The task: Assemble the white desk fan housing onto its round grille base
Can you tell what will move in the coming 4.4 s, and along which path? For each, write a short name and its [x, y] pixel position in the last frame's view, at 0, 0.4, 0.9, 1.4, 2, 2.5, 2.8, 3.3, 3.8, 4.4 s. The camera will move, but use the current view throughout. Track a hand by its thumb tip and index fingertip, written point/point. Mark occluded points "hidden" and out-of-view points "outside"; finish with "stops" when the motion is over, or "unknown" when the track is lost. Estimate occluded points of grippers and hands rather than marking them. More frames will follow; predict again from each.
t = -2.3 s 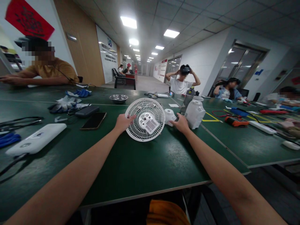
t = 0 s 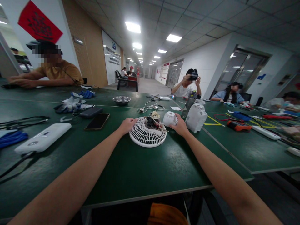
round white fan grille with motor: [148, 132] [148, 132] [148, 134] [148, 133] [148, 138] [148, 138] [148, 138] [148, 138] [151, 138] [150, 138]
white fan motor housing: [170, 119] [169, 118] [155, 116] [155, 119] [155, 120] stops
left hand: [138, 119]/[137, 123] [138, 119]/[137, 123] [138, 118]/[137, 123] [138, 119]/[137, 117] [151, 129]/[149, 120] [151, 129]/[148, 122] [151, 130]/[148, 121] [151, 131]/[149, 121] [153, 133]/[149, 108] [154, 133]/[153, 110]
right hand: [171, 125]/[174, 113] [175, 116]/[175, 117] [158, 126]/[164, 112] [160, 129]/[162, 112] [159, 131]/[160, 114] [157, 130]/[160, 117] [157, 130]/[159, 117] [157, 130]/[159, 117] [160, 130]/[160, 113] [163, 132]/[159, 114]

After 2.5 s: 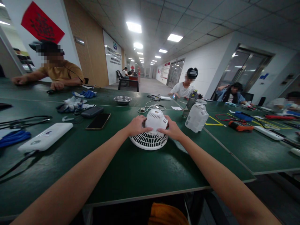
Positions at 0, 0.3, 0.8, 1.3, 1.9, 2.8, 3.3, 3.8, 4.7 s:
left hand: [152, 129]/[149, 122] [152, 129]/[149, 121] [152, 131]/[149, 121] [154, 133]/[150, 108] [155, 133]/[154, 110] [152, 127]/[148, 110] [151, 124]/[149, 112] stops
right hand: [158, 130]/[161, 117] [158, 130]/[160, 117] [158, 130]/[160, 117] [161, 130]/[161, 113] [164, 132]/[160, 114] [161, 129]/[163, 112] [165, 126]/[163, 112] stops

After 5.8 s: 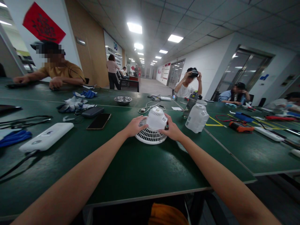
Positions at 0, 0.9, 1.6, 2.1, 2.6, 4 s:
round white fan grille with motor: [151, 134] [150, 132] [150, 132] [154, 118] [154, 123] [151, 123]
white fan motor housing: [157, 119] [157, 119] [157, 119] hidden hidden [175, 122]
left hand: [148, 125]/[146, 117] [138, 118]/[139, 117] [137, 118]/[135, 127] [139, 112]/[137, 111] [145, 117]/[143, 119] [142, 119]/[141, 119]

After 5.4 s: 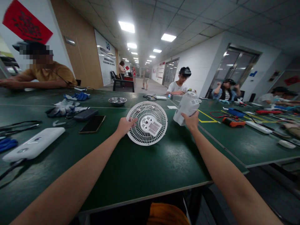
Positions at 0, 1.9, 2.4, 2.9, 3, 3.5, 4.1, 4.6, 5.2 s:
round white fan grille with motor: [147, 123] [147, 124] [147, 124] [147, 119] [147, 122] [144, 133] [144, 133] stops
white fan motor housing: hidden [167, 118] [164, 116] [164, 116] [164, 116] [164, 116] [162, 117] [156, 111] [149, 116]
stack of white fan housings: [188, 108] [188, 115] stops
left hand: [138, 119]/[136, 120] [138, 119]/[136, 120] [137, 119]/[136, 119] [125, 110]/[132, 119] [123, 111]/[133, 121] [135, 120]/[135, 122] [135, 119]/[134, 123] [136, 120]/[133, 123] [142, 118]/[144, 118]
right hand: [182, 113]/[193, 111] [164, 125]/[171, 121] [158, 120]/[153, 126] [160, 117]/[161, 110] [158, 121]/[161, 110] [160, 122]/[160, 116] [164, 123]/[170, 114] [165, 114]/[164, 112] [155, 127]/[157, 112]

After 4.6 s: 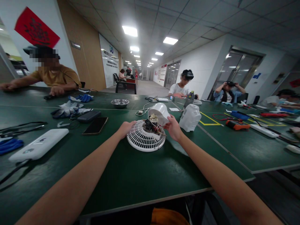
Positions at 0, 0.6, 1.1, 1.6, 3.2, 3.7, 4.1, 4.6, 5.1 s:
round white fan grille with motor: [146, 136] [147, 138] [146, 141] [146, 142] [146, 142] [146, 142] [146, 142] [150, 142] [150, 143]
white fan motor housing: [159, 114] [153, 120] [153, 122] stops
left hand: [138, 122]/[136, 125] [145, 120]/[147, 120] [150, 130]/[146, 126] [149, 134]/[150, 123] [150, 133]/[149, 124] [150, 133]/[149, 124] [149, 134]/[149, 123] [151, 137]/[149, 111] [151, 137]/[150, 111]
right hand: [168, 117]/[166, 115] [158, 130]/[160, 114] [160, 133]/[159, 114] [159, 134]/[158, 115] [156, 133]/[159, 113] [157, 133]/[159, 113] [156, 134]/[158, 114] [157, 135]/[157, 115] [159, 137]/[156, 117]

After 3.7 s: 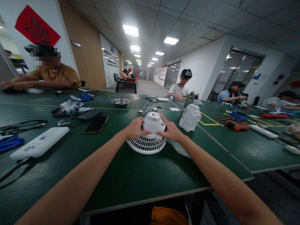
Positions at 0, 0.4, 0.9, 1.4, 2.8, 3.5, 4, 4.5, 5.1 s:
round white fan grille with motor: [146, 141] [146, 141] [150, 141] [150, 141] [150, 138] [150, 134] [150, 124] [151, 124] [154, 126]
white fan motor housing: [154, 123] [154, 123] [154, 123] [153, 124] [155, 124] [156, 120] [161, 114] [167, 115] [173, 117]
left hand: [150, 132]/[150, 123] [150, 132]/[150, 123] [152, 136]/[150, 110] [152, 136]/[151, 110] [151, 134]/[150, 112] [139, 119]/[138, 121] [131, 113]/[136, 113] [142, 119]/[141, 119] [144, 120]/[142, 121]
right hand: [157, 132]/[159, 112] [157, 133]/[158, 113] [158, 134]/[158, 114] [159, 136]/[157, 116] [164, 133]/[159, 113] [159, 132]/[164, 111] [163, 124]/[168, 110] unknown

